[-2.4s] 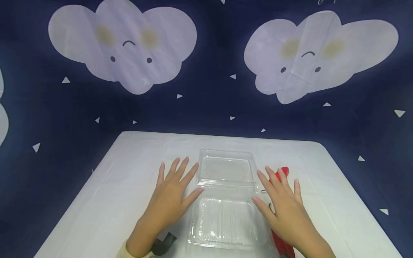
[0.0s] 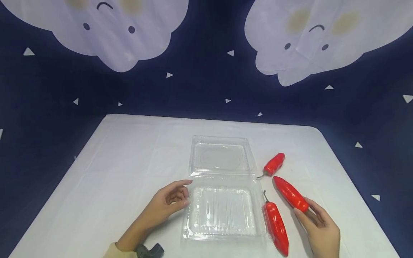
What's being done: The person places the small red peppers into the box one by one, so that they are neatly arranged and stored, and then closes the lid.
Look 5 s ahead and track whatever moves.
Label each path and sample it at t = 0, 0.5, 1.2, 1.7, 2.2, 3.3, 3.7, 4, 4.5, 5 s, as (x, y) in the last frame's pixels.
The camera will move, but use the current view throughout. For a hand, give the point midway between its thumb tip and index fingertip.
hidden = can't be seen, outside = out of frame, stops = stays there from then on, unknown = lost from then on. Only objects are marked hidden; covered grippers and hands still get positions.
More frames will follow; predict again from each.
smooth red pepper: (290, 194) (290, 193) (259, 186) (228, 196) (221, 193) stops
right hand: (301, 204) (302, 203) (276, 192) (242, 200) (234, 198) (290, 200) (298, 221) (286, 228) (277, 231) (288, 228)

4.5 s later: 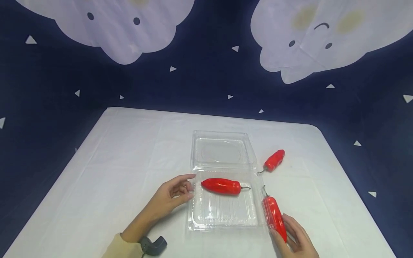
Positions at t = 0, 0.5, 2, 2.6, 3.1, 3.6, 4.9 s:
large red pepper with hooked stem: (275, 220) (281, 219) (245, 201) (225, 205) (227, 202) stops
right hand: (276, 225) (287, 222) (251, 201) (229, 207) (233, 205) (267, 173) (271, 162)

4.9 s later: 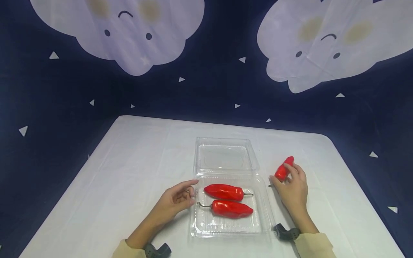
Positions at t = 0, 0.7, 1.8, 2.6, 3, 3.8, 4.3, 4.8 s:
slim curved red pepper: (285, 168) (280, 162) (288, 162) (242, 211) (239, 223) (235, 235) stops
right hand: (279, 171) (288, 172) (296, 171) (256, 210) (248, 222) (253, 216) (274, 169) (261, 167)

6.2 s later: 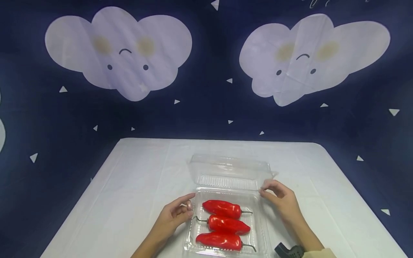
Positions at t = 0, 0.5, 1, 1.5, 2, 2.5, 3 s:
clear plastic clamshell box: (226, 205) (228, 218) (227, 220) (228, 221) (227, 221) (227, 219) (228, 217)
left hand: (194, 205) (190, 200) (189, 198) (191, 205) (192, 204) (191, 208) (190, 228)
right hand: (263, 190) (271, 199) (267, 207) (273, 215) (270, 235) (271, 232) (272, 227)

